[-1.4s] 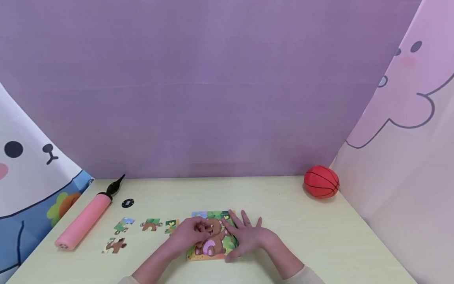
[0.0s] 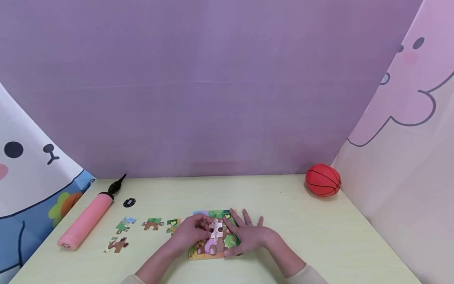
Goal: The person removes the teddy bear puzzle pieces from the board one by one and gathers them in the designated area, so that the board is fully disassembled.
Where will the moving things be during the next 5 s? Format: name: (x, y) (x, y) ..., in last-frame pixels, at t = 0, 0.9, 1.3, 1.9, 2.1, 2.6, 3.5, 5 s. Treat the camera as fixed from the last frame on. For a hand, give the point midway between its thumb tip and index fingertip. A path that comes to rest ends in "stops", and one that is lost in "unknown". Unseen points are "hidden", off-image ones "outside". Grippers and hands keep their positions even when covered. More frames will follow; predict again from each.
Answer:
brown bear face puzzle piece: (217, 228) (218, 229) (220, 229) (217, 226) (211, 223) (195, 222) (161, 241) (146, 249)
left hand: (211, 230) (211, 226) (212, 225) (210, 220) (204, 217) (188, 218) (156, 234) (157, 236)

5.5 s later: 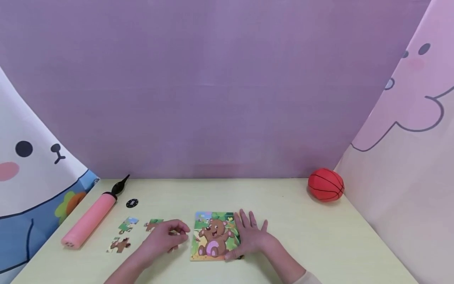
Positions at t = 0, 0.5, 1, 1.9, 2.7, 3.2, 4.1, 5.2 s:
bear paw and leaves puzzle piece: (232, 235) (232, 235) (232, 235) (231, 233) (232, 233) (231, 232) (224, 231) (186, 239)
left hand: (187, 236) (212, 237) (223, 235) (225, 233) (225, 232) (224, 231) (216, 228) (179, 236)

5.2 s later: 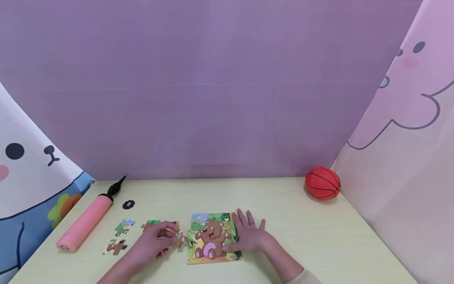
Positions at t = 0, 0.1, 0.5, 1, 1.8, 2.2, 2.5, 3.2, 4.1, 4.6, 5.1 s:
bear paw and leaves puzzle piece: (184, 240) (182, 241) (173, 247) (169, 250) stops
left hand: (177, 236) (175, 237) (166, 242) (162, 246) (164, 243) (180, 242) (192, 243) (202, 248) (201, 246) (199, 239) (192, 235)

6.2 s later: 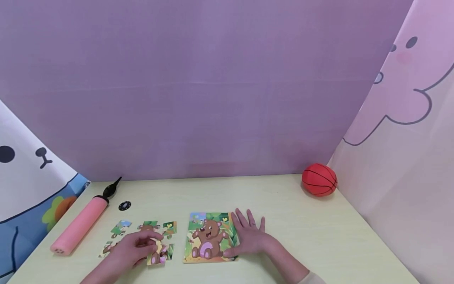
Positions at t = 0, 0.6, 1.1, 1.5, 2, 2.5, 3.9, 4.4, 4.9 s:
yellow corner puzzle piece with bear foot: (157, 253) (133, 262) (112, 268) (101, 273) (97, 275) stops
left hand: (159, 244) (136, 250) (116, 258) (106, 262) (102, 262) (119, 251) (202, 247) stops

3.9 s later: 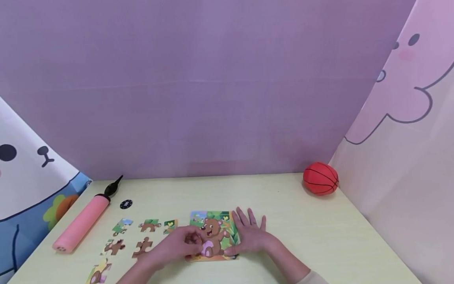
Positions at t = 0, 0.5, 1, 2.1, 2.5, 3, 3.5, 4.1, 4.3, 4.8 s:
pink belly and foot puzzle piece: (212, 250) (212, 250) (212, 249) (197, 249) (178, 254) (156, 259) (142, 267) (133, 273) stops
left hand: (203, 245) (208, 248) (207, 246) (191, 243) (171, 248) (150, 253) (137, 261) (129, 263) (132, 261) (148, 258)

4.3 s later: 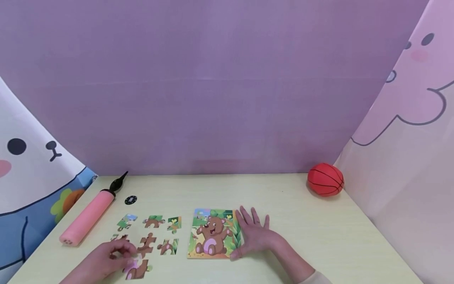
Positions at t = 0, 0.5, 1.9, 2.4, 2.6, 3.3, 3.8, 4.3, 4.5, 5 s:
green leafy corner puzzle piece: (231, 247) (231, 247) (231, 247) (231, 247) (231, 247) (231, 246) (231, 245) (229, 243) (226, 242) (210, 244)
left hand: (135, 256) (151, 254) (204, 250) (217, 246) (222, 244) (223, 245) (224, 242) (222, 238) (218, 238) (205, 241)

